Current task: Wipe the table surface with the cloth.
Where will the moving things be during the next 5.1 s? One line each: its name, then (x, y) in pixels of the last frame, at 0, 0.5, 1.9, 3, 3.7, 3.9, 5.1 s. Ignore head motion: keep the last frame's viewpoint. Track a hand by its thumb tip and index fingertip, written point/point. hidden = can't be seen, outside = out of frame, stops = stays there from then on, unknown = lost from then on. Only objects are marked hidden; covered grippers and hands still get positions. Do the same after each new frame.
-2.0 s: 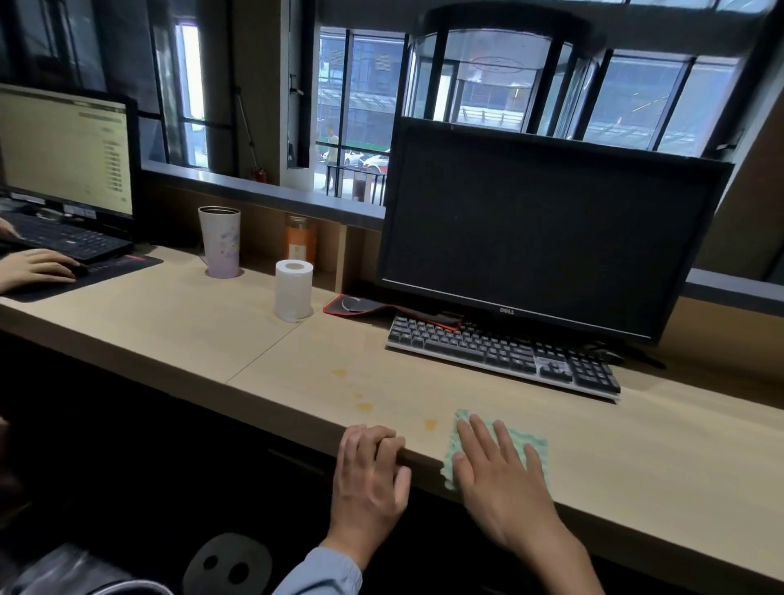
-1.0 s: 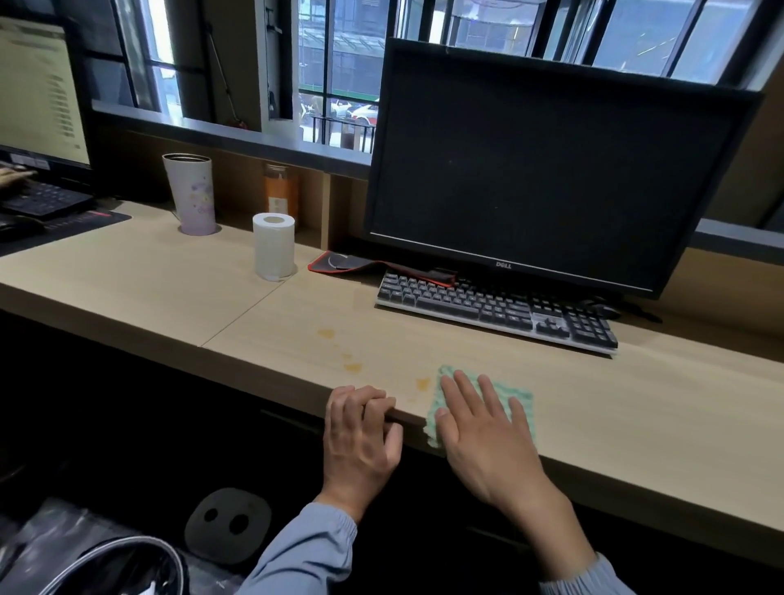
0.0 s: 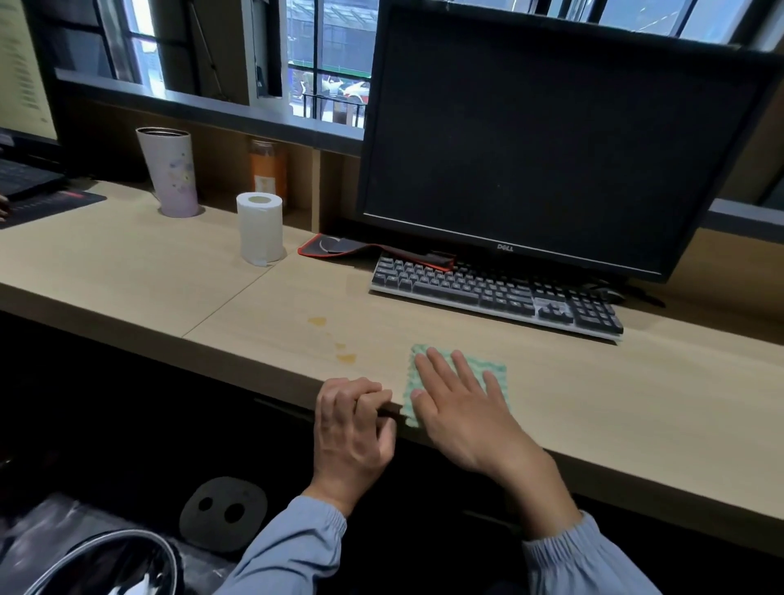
green patterned cloth: (457, 390) (475, 338) (476, 383) (475, 400) (440, 382) (448, 386) (409, 360)
left hand: (379, 410)/(381, 389) (373, 409)/(378, 387) (370, 408)/(379, 385) (369, 408)/(376, 387) (369, 416)/(380, 388) (346, 416)/(359, 388) (292, 335)/(293, 336)
right hand: (420, 387)/(421, 350) (446, 336)/(444, 313) (440, 378)/(441, 345) (445, 428)/(448, 391) (400, 407)/(410, 378) (411, 411)/(417, 379) (374, 357)/(381, 327)

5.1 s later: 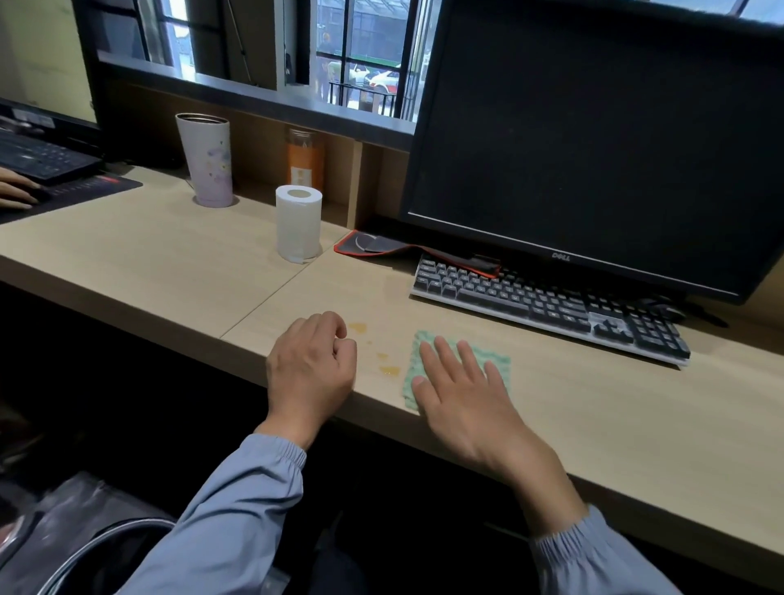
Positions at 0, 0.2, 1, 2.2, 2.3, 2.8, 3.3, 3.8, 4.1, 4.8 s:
green patterned cloth: (458, 377) (453, 380) (448, 390) (429, 331) (422, 356) (416, 323) (408, 341) (398, 356) (388, 339) (378, 334)
left hand: (334, 342)/(334, 343) (332, 343)/(334, 349) (329, 345)/(330, 354) (328, 346)/(329, 354) (327, 347)/(328, 354) (327, 347)/(328, 354) (327, 348)/(327, 351) (330, 340)/(327, 347) (324, 309)/(323, 310) (299, 320)/(300, 323)
right hand: (422, 373)/(427, 338) (413, 375)/(421, 340) (410, 384)/(419, 347) (394, 327)/(404, 304) (384, 354)/(392, 322) (381, 318)/(391, 296) (371, 337)/(383, 309) (357, 360)/(366, 326) (350, 334)/(360, 306) (339, 331)/(351, 303)

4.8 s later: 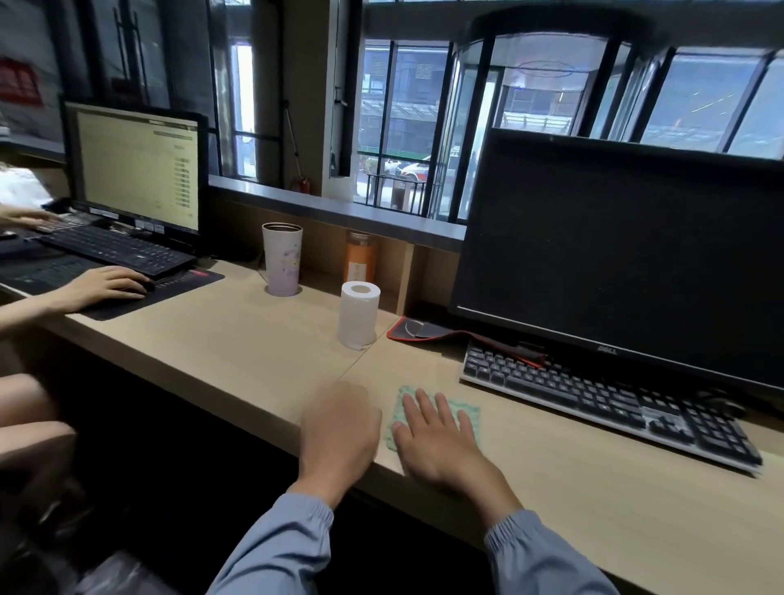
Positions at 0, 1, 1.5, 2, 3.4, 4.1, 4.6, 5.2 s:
green patterned cloth: (435, 423) (428, 418) (426, 400) (427, 399) (402, 357) (386, 377) (380, 388) (369, 404)
left hand: (365, 409)/(363, 410) (367, 407)/(364, 408) (367, 410)/(363, 408) (365, 413)/(361, 409) (354, 401)/(361, 401) (329, 377)/(342, 384) (320, 370)/(338, 383) (313, 363)/(329, 370)
right hand: (400, 420)/(408, 391) (392, 416)/(400, 389) (394, 397)/(400, 374) (392, 395)/(402, 372) (370, 358)/(381, 341) (351, 375)/(364, 355) (344, 388)/(360, 366) (329, 400)/(348, 371)

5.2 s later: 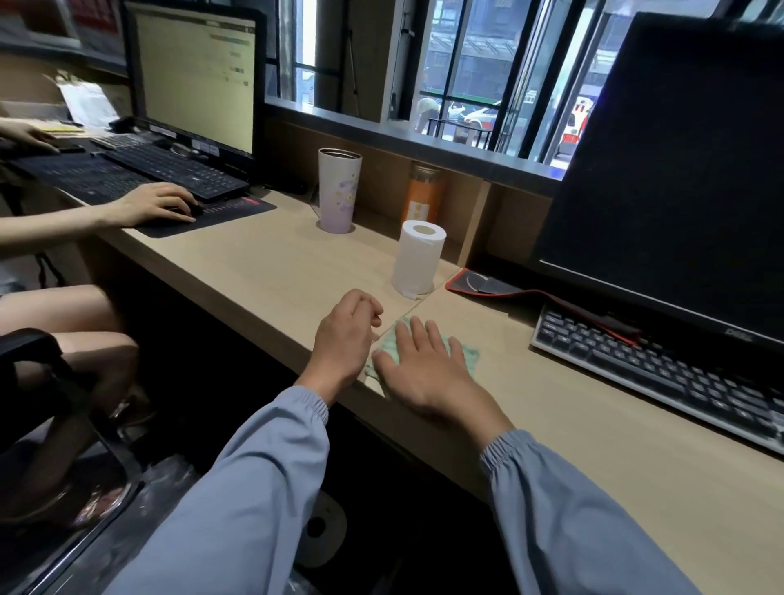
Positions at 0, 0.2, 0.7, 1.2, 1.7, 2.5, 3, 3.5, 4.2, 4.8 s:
green patterned cloth: (423, 359) (416, 370) (435, 389) (450, 403) (471, 418) (588, 487) outside outside outside outside
left hand: (366, 306)/(383, 316) (365, 308)/(386, 314) (364, 304)/(388, 315) (381, 339)/(389, 342) (413, 347)/(417, 345) (538, 444)/(531, 447) (735, 574)/(713, 562) outside outside outside
right hand: (380, 348)/(402, 320) (368, 365)/(391, 330) (381, 392)/(405, 350) (419, 417)/(421, 363) (458, 439)/(445, 376) (567, 558)/(552, 463) outside/(772, 576) outside outside outside

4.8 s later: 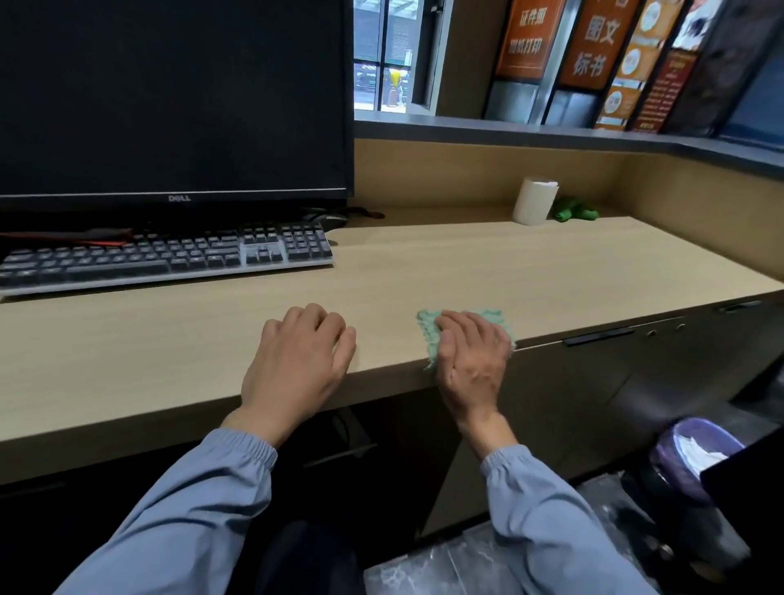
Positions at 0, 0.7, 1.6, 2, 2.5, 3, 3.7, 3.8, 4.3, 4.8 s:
green patterned cloth: (466, 337) (432, 343) (397, 270) (392, 259) (389, 239) (387, 235) (403, 275) (408, 283) (432, 331) (395, 255)
left hand: (342, 333)/(335, 338) (342, 333)/(336, 335) (359, 276)/(356, 270) (366, 256)/(364, 249) (368, 240)/(366, 240) (362, 242)/(361, 246) (375, 270)/(376, 271) (374, 276)/(376, 276) (372, 285)/(372, 283) (358, 258)/(359, 248)
right hand: (452, 326)/(443, 321) (415, 333)/(406, 304) (380, 263)/(379, 248) (377, 252)/(375, 240) (375, 234)/(372, 225) (375, 226)/(375, 223) (389, 270)/(383, 254) (393, 280)/(386, 262) (418, 323)/(408, 297) (379, 250)/(375, 237)

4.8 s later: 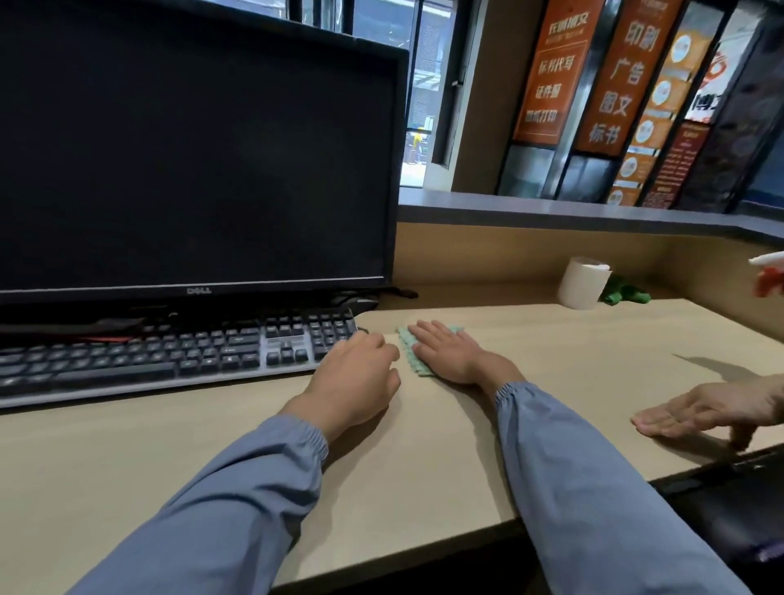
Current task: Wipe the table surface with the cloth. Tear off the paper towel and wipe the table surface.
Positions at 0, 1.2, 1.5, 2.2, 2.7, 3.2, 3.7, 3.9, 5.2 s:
green patterned cloth: (434, 350) (411, 327) (411, 327) hidden hidden hidden hidden hidden hidden
left hand: (397, 364)/(396, 348) (131, 408)/(146, 386) outside outside outside outside outside outside outside
right hand: (416, 343)/(410, 325) (242, 355)/(237, 353) outside outside outside outside outside outside outside

